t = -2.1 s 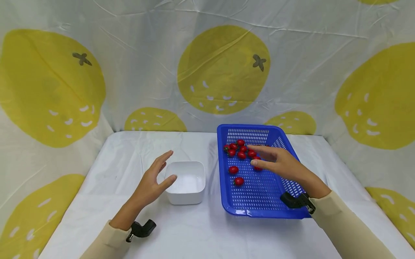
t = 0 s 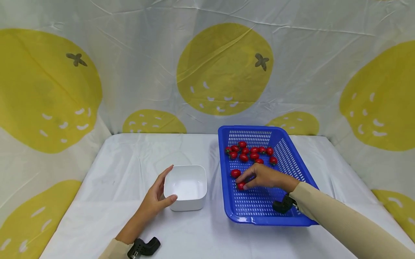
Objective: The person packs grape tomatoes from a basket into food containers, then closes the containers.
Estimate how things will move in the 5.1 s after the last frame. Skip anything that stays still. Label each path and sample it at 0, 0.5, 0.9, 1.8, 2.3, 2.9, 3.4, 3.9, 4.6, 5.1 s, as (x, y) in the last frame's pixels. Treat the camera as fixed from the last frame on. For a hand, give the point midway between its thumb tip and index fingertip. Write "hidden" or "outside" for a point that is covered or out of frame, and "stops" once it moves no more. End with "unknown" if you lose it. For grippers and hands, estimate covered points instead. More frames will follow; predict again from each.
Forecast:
red grape tomato: (241, 186) (241, 185) (241, 184) (240, 172) (232, 166) (216, 168) (204, 169) (196, 169) (194, 175) (196, 194)
right hand: (244, 187) (244, 187) (244, 186) (243, 173) (237, 167) (220, 168) (207, 169) (201, 171) (198, 175) (199, 175)

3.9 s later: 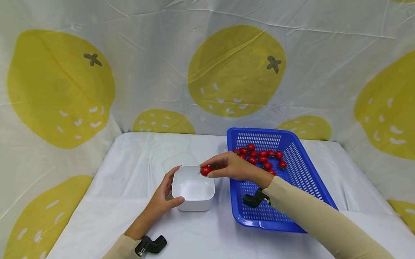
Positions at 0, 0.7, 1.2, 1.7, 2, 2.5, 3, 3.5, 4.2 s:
red grape tomato: (206, 170) (203, 175) (205, 194) stops
right hand: (209, 172) (207, 176) (207, 176) (207, 175) (208, 173) (217, 168) (233, 167) (241, 164) (245, 168)

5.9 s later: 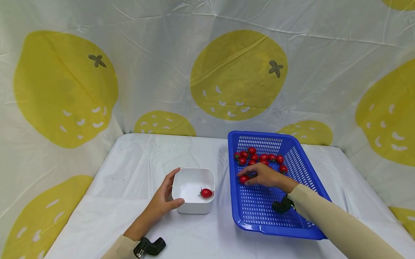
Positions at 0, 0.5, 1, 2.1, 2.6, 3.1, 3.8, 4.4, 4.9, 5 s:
red grape tomato: (244, 179) (244, 179) (243, 175) (240, 163) (230, 164) (217, 168) (205, 172) (203, 176) (203, 177) (202, 182)
right hand: (246, 181) (246, 180) (246, 175) (243, 164) (233, 166) (219, 169) (208, 173) (205, 178) stops

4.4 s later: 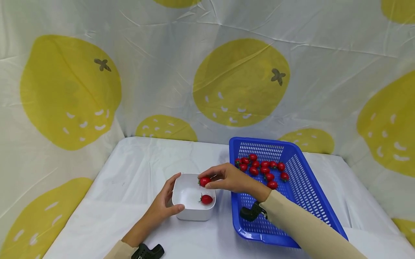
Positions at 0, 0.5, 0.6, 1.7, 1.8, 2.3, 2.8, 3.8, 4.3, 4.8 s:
red grape tomato: (204, 181) (204, 182) (203, 187) (189, 205) stops
right hand: (206, 183) (206, 183) (206, 183) (209, 179) (211, 177) (230, 173) (244, 173) (269, 177) (272, 179) (274, 186)

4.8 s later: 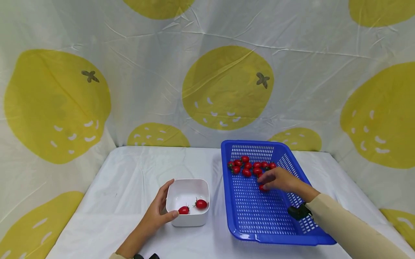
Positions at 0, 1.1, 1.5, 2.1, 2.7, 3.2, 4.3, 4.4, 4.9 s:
red grape tomato: (263, 187) (257, 187) (255, 183) (246, 179) (233, 176) (221, 177) (200, 187) stops
right hand: (266, 186) (260, 189) (258, 185) (250, 180) (237, 176) (224, 177) (203, 188) stops

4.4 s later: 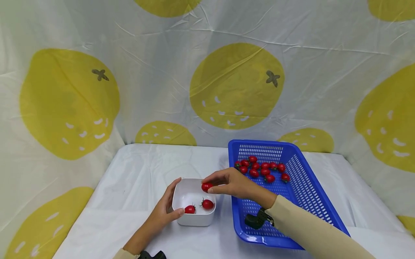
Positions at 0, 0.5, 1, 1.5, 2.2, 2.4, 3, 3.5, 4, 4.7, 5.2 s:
red grape tomato: (207, 187) (206, 189) (192, 213) stops
right hand: (209, 188) (209, 190) (209, 190) (209, 189) (219, 182) (230, 178) (249, 169) (261, 167) (269, 169) (270, 174) (271, 182)

